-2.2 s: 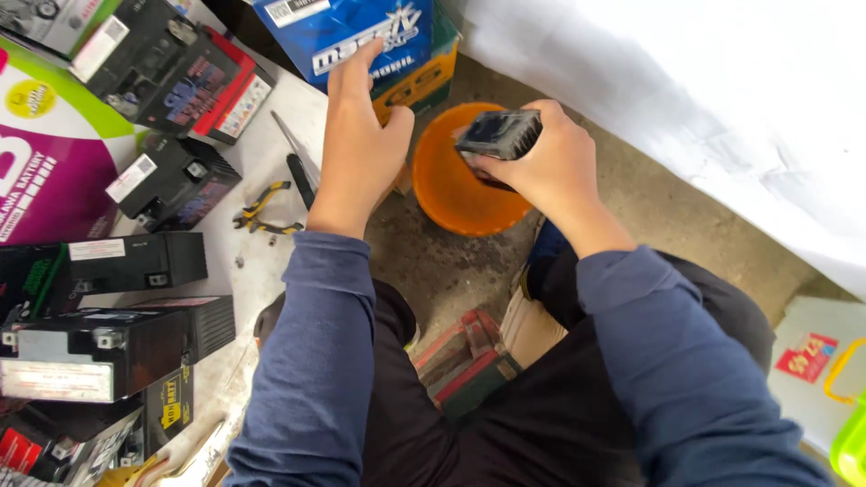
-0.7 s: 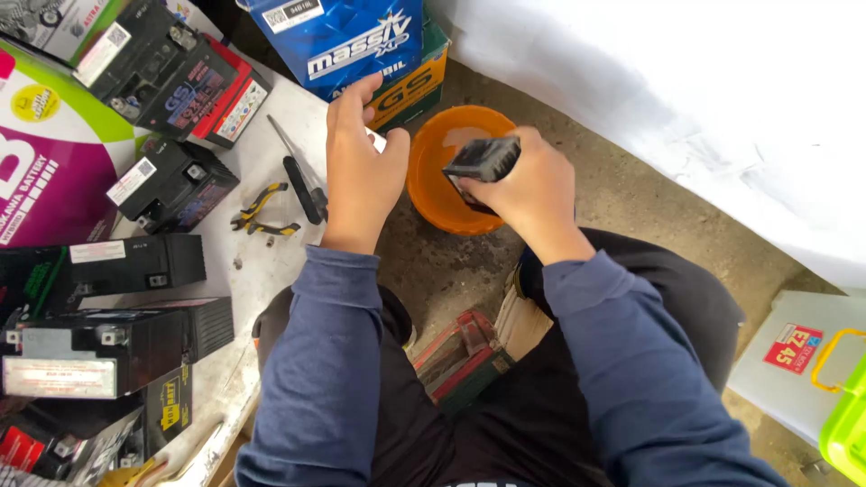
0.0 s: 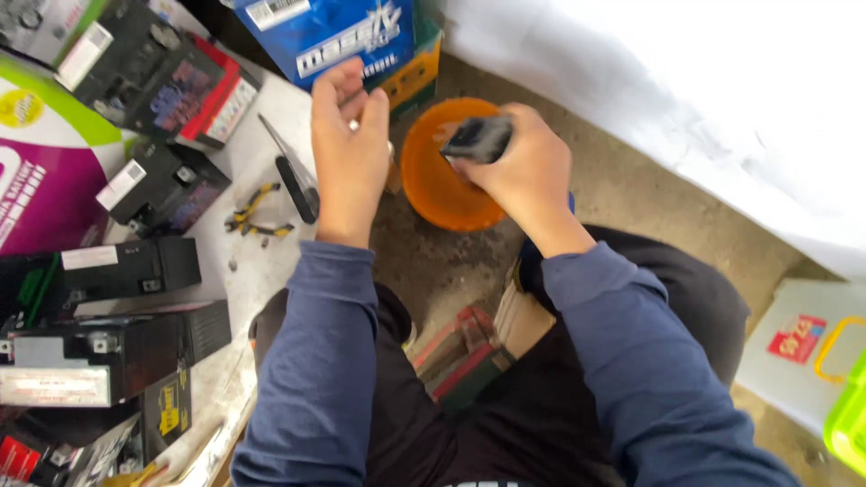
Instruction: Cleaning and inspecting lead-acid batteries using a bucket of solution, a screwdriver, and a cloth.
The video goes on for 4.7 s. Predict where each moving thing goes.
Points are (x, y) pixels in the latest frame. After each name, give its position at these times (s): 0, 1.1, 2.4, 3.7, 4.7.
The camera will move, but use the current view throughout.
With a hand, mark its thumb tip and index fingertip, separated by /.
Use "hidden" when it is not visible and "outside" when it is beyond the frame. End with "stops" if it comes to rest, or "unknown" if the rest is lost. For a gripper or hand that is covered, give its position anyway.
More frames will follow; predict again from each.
small black battery with red-and-white label: (478, 141) (521, 129) (515, 152) (498, 138) (484, 132)
left hand: (379, 99)/(360, 68) (458, 70)/(496, 54) (464, 76)/(483, 65) (427, 71)/(447, 62) (406, 70)/(430, 59)
right hand: (464, 166)/(502, 115) (495, 168)/(554, 88) (778, 29)/outside (758, 244)/(686, 264) (692, 198)/(659, 251)

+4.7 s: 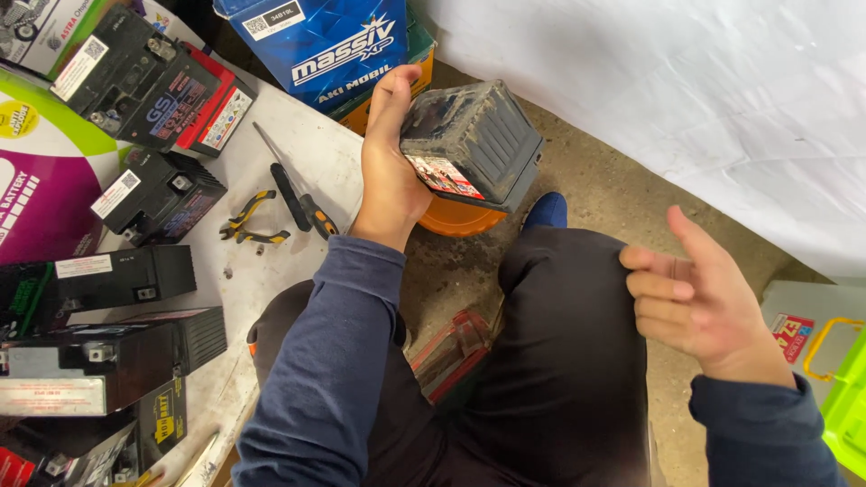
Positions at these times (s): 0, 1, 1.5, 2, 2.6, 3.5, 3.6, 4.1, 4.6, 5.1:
left hand: (392, 84)/(417, 73) (389, 84)/(415, 71) (389, 86)/(414, 73) (387, 83)/(411, 68) (389, 81)/(415, 68) (423, 85)/(440, 78) (417, 86)/(435, 77) (413, 83)/(430, 72) (412, 87)/(428, 77) (411, 86)/(437, 74)
right hand: (678, 207)/(646, 260) (678, 196)/(622, 252) (665, 184)/(616, 209) (660, 211)/(664, 287) (622, 146)/(599, 186) (618, 34)/outside (711, 18)/outside (741, 24)/outside (599, 27)/outside (462, 185)/(500, 87)

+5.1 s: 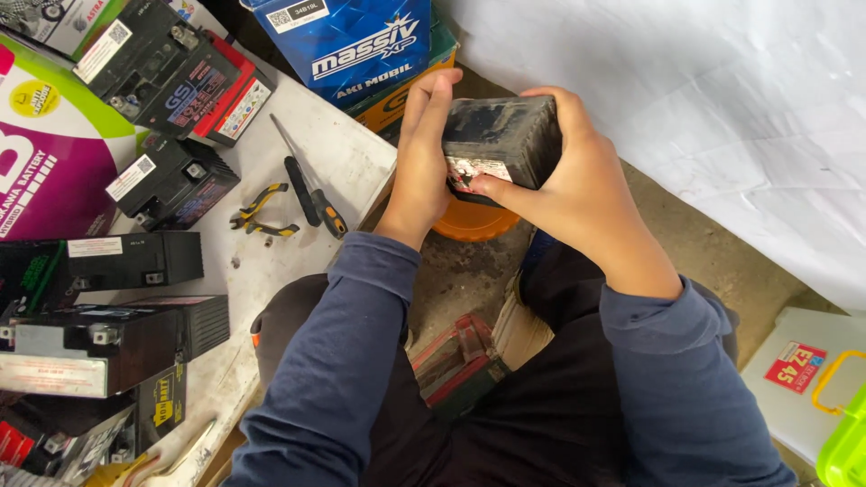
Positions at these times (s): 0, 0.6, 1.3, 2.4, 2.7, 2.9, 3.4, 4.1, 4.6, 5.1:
small black battery with red-and-white label: (498, 145) (507, 146) (482, 167) (469, 142) (470, 145) (466, 141) (454, 133) (493, 157) (485, 147) (501, 135)
left hand: (436, 89)/(462, 79) (352, 99)/(330, 52) (479, 218)/(479, 140) (480, 178)/(431, 135) (470, 182)/(441, 131) (461, 177)/(436, 126) (463, 141)/(425, 137) (507, 209)/(468, 134) (503, 212)/(459, 96) (294, 94)/(366, 63)
right hand: (481, 190)/(526, 96) (489, 172)/(539, 96) (482, 214)/(473, 102) (629, 78)/(720, 13) (638, 80)/(722, 17) (632, 81)/(716, 18) (631, 70)/(706, 19) (496, 150)/(488, 77) (476, 109)/(485, 88) (581, 90)/(541, 59)

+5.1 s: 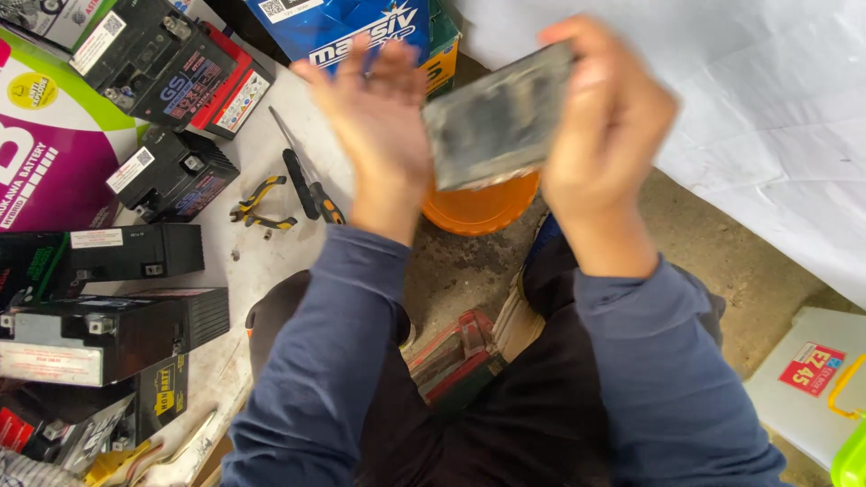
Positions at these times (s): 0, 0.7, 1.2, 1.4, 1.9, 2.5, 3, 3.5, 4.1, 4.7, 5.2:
small black battery with red-and-white label: (501, 119) (497, 130) (507, 132) (514, 126) (498, 152) (510, 155) (524, 141) (573, 124) (531, 133) (513, 149) (511, 120)
left hand: (293, 78)/(367, 45) (310, 74)/(384, 34) (294, 69)/(361, 38) (315, 56)/(392, 37) (358, 60)/(443, 24) (312, 56)/(374, 43) (298, 49)/(365, 30) (275, 46)/(338, 28) (335, 40)/(416, 14) (528, 176)/(506, 65) (504, 162)/(487, 73)
right hand: (585, 70)/(545, 37) (573, 75)/(534, 52) (598, 83)/(554, 50) (617, 84)/(563, 46) (581, 108)/(536, 78) (589, 110)/(544, 85) (619, 94)/(574, 64) (711, 87)/(635, 51) (624, 94)/(574, 65) (484, 123)/(491, 92) (513, 96)/outside

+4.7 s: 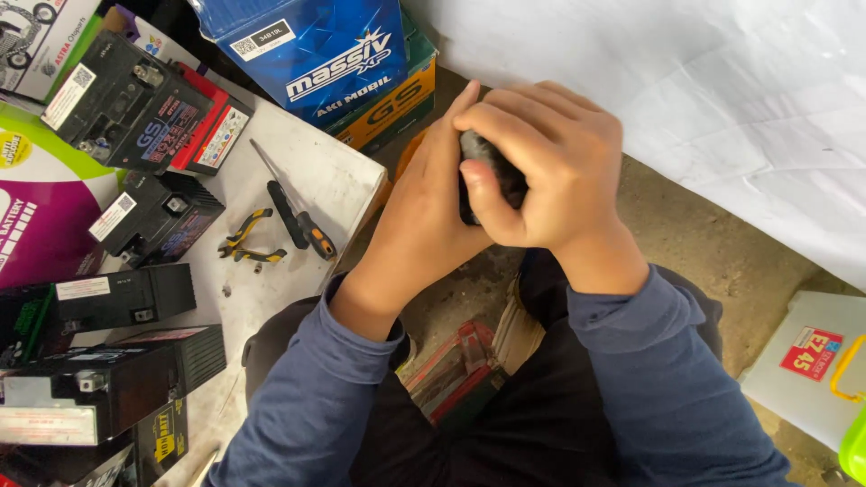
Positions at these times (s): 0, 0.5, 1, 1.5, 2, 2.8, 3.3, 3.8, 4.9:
small black battery with red-and-white label: (487, 173) (486, 138) (467, 135) (466, 140) (467, 133) (456, 141) (452, 130) (448, 140) (357, 173)
left hand: (506, 195)/(474, 91) (484, 179)/(458, 96) (490, 170)/(433, 112) (471, 172)/(443, 119) (487, 165)/(431, 113) (482, 164)/(418, 128) (462, 168)/(424, 106) (472, 154)/(410, 118) (301, 167)/(340, 117)
right hand: (454, 153)/(459, 120) (481, 124)/(505, 14) (727, 25)/outside (722, 22)/outside (709, 15)/outside (717, 7)/outside (714, 11)/outside (720, 7)/outside (749, 3)/outside

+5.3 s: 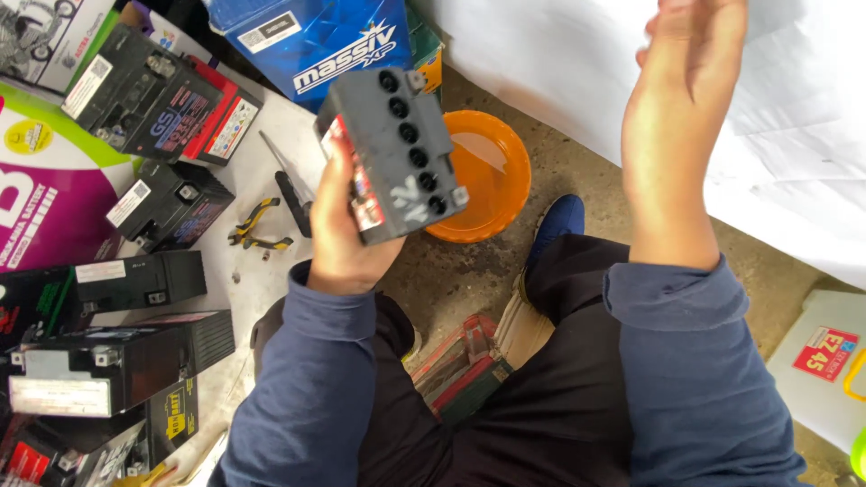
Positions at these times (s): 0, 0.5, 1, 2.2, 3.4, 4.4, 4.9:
small black battery with red-and-white label: (390, 153) (327, 130) (306, 128) (359, 132) (366, 128) (365, 130) (335, 117)
screwdriver with black-and-orange handle: (290, 179) (290, 179) (290, 179) (625, 140) (604, 143) (600, 148) (638, 88)
left hand: (338, 147)/(383, 123) (261, 125)/(302, 93) (240, 126)/(282, 90) (308, 132)/(343, 104) (317, 126)/(352, 103) (318, 130)/(355, 105) (306, 110)/(272, 64)
right hand: (673, 12)/outside (390, 214)/(417, 201) (375, 187)/(390, 176) (786, 126)/(773, 75) (747, 139)/(754, 95) (739, 152)/(755, 103) (772, 77)/(764, 53)

